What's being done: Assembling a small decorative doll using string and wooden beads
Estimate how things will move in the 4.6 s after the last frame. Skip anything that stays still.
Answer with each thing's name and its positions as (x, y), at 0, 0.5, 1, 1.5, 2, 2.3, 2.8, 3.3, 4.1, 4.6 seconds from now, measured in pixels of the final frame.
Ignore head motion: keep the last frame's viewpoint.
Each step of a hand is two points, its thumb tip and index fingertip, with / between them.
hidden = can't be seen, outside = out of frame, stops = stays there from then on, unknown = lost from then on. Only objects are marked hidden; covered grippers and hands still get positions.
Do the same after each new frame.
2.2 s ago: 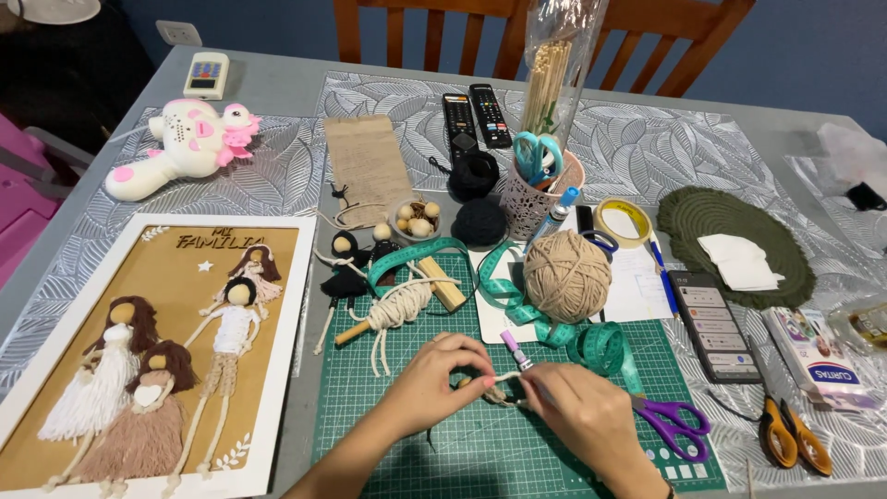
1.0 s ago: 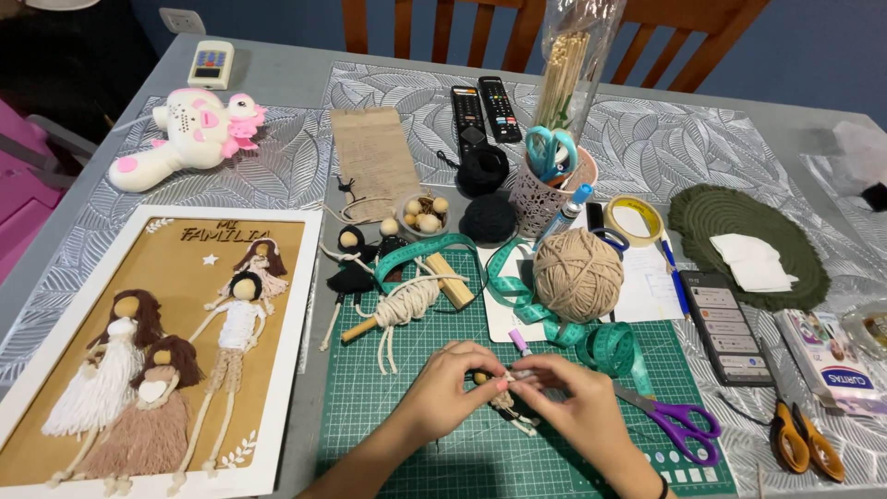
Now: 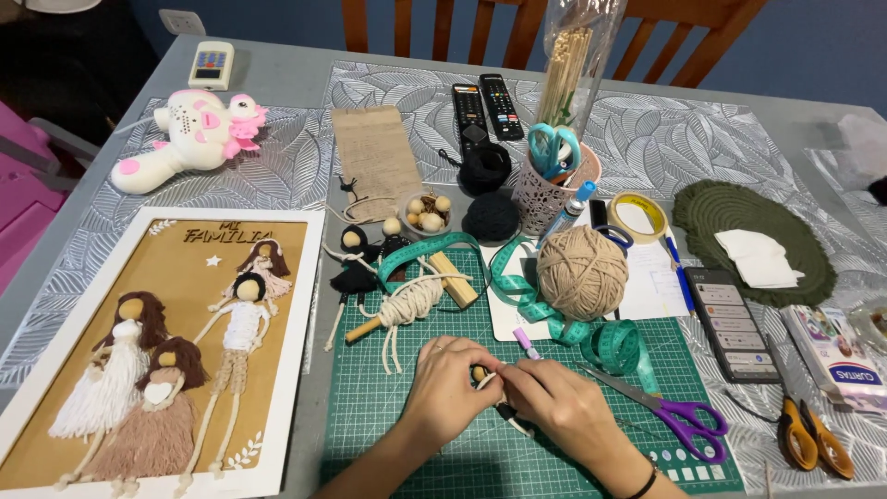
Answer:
left hand: (503, 379)/(503, 372) (500, 380)/(497, 376) (504, 374)/(502, 372) (507, 374)/(503, 376) (507, 373)/(502, 375) (506, 372)/(503, 373) (504, 371)/(502, 368) (500, 365)/(504, 364) (509, 370)/(515, 358) (515, 381)/(516, 377)
right hand: (504, 384)/(505, 367) (502, 380)/(504, 371) (508, 376)/(515, 371) (508, 381)/(513, 374) (514, 377)/(515, 375) (515, 377)/(517, 374) (526, 371)/(517, 365) (517, 380)/(508, 361) (519, 378)/(521, 359) (524, 376)/(533, 368)

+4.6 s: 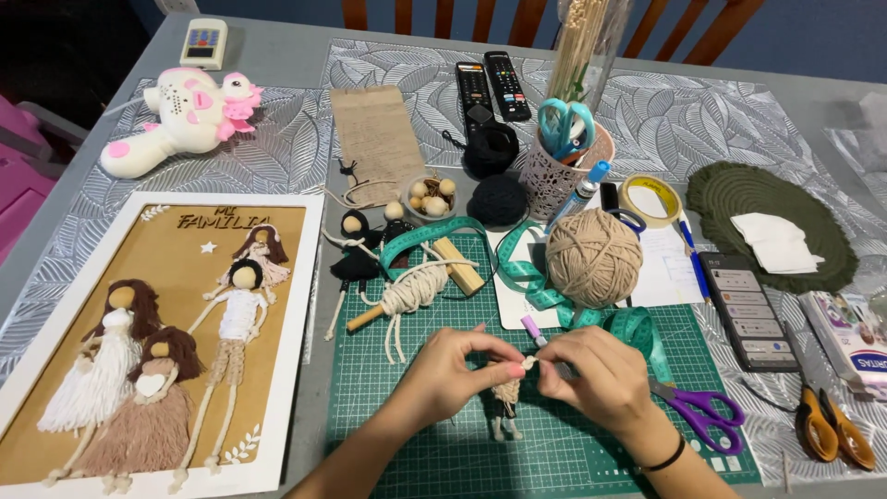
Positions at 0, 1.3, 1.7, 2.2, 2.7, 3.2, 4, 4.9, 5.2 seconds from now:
small string doll with wooden bead head and black shorts: (506, 392) (506, 388) (515, 381) (518, 374) (519, 371) (512, 373) (522, 371) (530, 392) (520, 377)
left hand: (525, 370)/(525, 365) (524, 371)/(521, 373) (528, 369)/(524, 372) (526, 358)/(523, 361) (527, 357)/(523, 362) (531, 354)/(521, 371) (527, 358)/(525, 367) (533, 379)/(524, 392) (539, 407)/(542, 363)
right hand: (536, 365)/(544, 356) (535, 373)/(541, 371) (529, 378)/(536, 358) (534, 358)/(537, 361) (532, 355)/(534, 365) (545, 356)/(548, 376) (549, 363)/(549, 340) (542, 381)/(548, 384) (546, 380)/(550, 373)

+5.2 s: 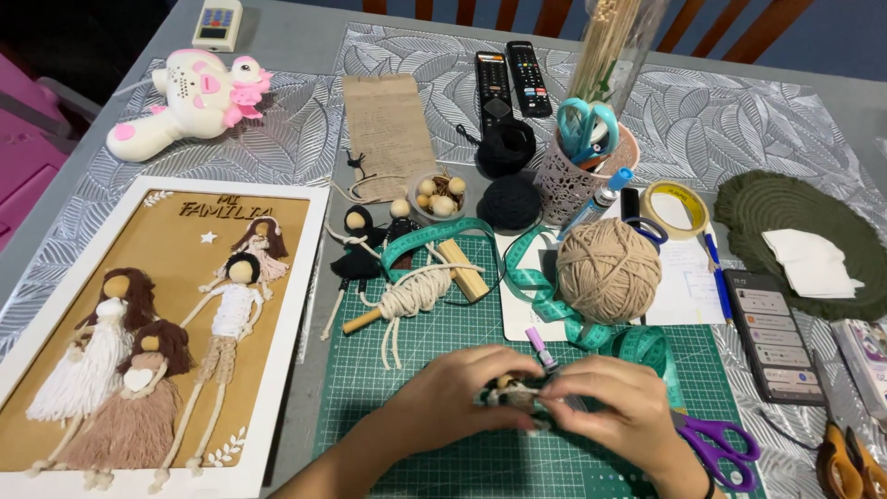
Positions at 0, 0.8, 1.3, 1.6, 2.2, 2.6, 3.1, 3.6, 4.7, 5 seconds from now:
small string doll with wooden bead head and black shorts: (516, 396) (524, 375) (535, 373) (495, 393) (497, 404) (497, 403) (493, 407) (493, 409) (494, 411) (493, 418)
left hand: (534, 430)/(541, 382) (515, 397)/(517, 366) (500, 361)/(509, 354) (471, 389)/(480, 368) (470, 379)/(466, 376) (469, 401)/(457, 385) (464, 425)/(460, 402) (422, 393)/(425, 390) (476, 387)/(469, 372) (518, 399)/(507, 375)
right hand: (543, 401)/(548, 395) (531, 398)/(529, 348) (528, 391)/(532, 364) (500, 420)/(505, 404) (523, 407)/(529, 396) (513, 406)/(511, 377) (515, 410)/(517, 374) (542, 380)/(538, 362) (510, 401)/(510, 384) (504, 402)/(511, 387)

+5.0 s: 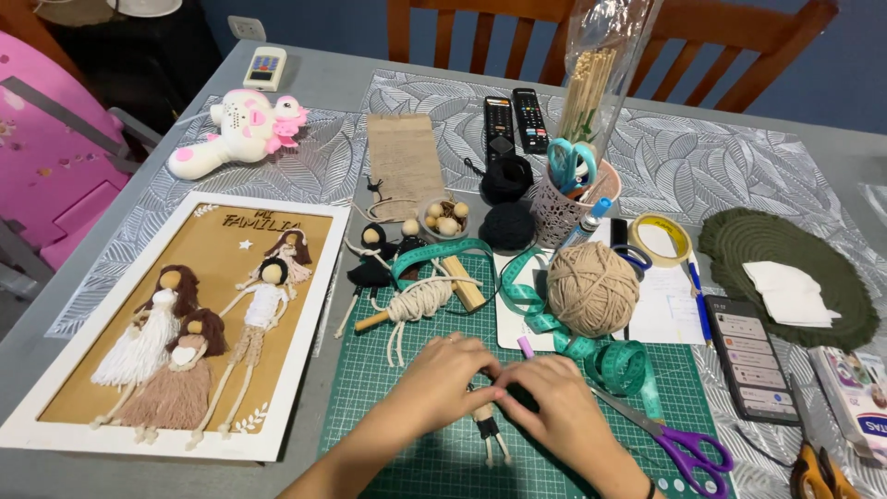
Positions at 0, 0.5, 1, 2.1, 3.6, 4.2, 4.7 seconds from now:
small string doll with wooden bead head and black shorts: (484, 413) (485, 402) (492, 407) (495, 393) (497, 403) stops
left hand: (508, 398)/(499, 378) (496, 388)/(495, 386) (499, 392)/(492, 397) (495, 376)/(498, 384) (499, 378)/(491, 390) stops
right hand: (494, 399)/(501, 387) (496, 395)/(498, 384) (497, 395)/(507, 392) (513, 380)/(508, 375) (509, 374)/(510, 376) (502, 386)/(504, 376) (508, 382)/(507, 381)

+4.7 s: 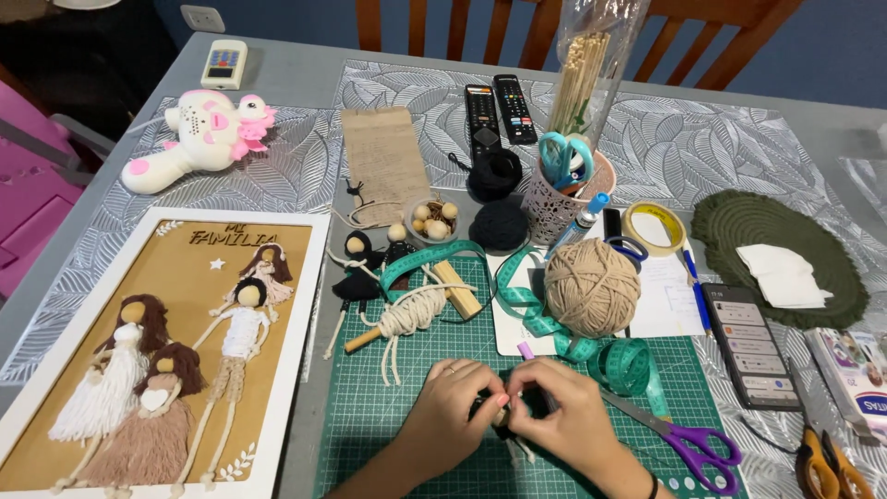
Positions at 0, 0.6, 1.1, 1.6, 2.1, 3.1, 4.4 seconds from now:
small string doll with wooden bead head and black shorts: (504, 421) (508, 422) (508, 418) (508, 421) (497, 403) (494, 394) (503, 380)
left hand: (503, 395)/(496, 404) (509, 399)/(497, 415) (506, 401)/(499, 408) (510, 404)/(499, 410) (478, 366)/(484, 354) (479, 419)/(477, 398) (494, 389)/(490, 390)
right hand: (514, 396)/(512, 395) (519, 402)/(522, 398) (501, 412)/(518, 408) (510, 406)/(523, 406) (522, 388)/(519, 372) (485, 436)/(495, 408) (498, 402)/(503, 398)

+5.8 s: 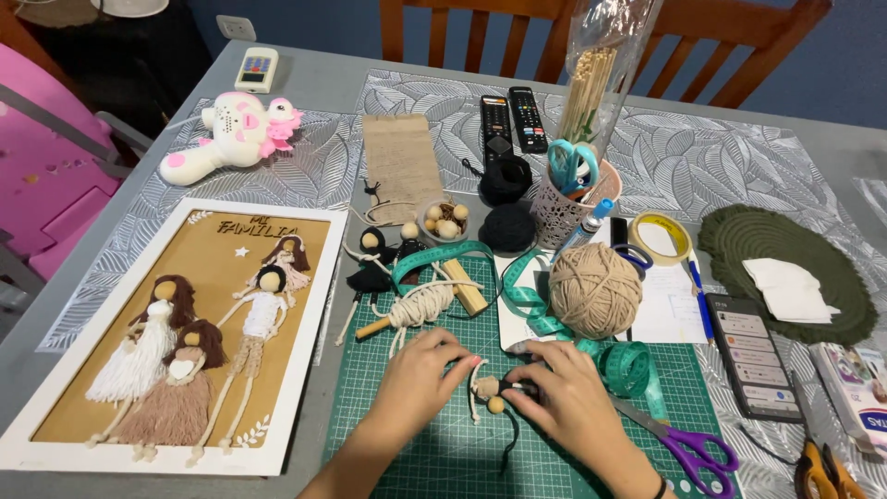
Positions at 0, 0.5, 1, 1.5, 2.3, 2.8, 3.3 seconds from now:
purple-handled scissors: (672, 437) (666, 434) (675, 439) (606, 481) (521, 439) stops
left hand: (477, 361)/(471, 357) (490, 374)/(489, 370) (490, 374)/(491, 368) (500, 387)/(500, 383) stops
right hand: (508, 396)/(513, 380) (675, 452)/(667, 423) (712, 494)/(695, 425) outside (499, 466)/(516, 455) (497, 455)/(526, 457) (499, 452)/(532, 462)

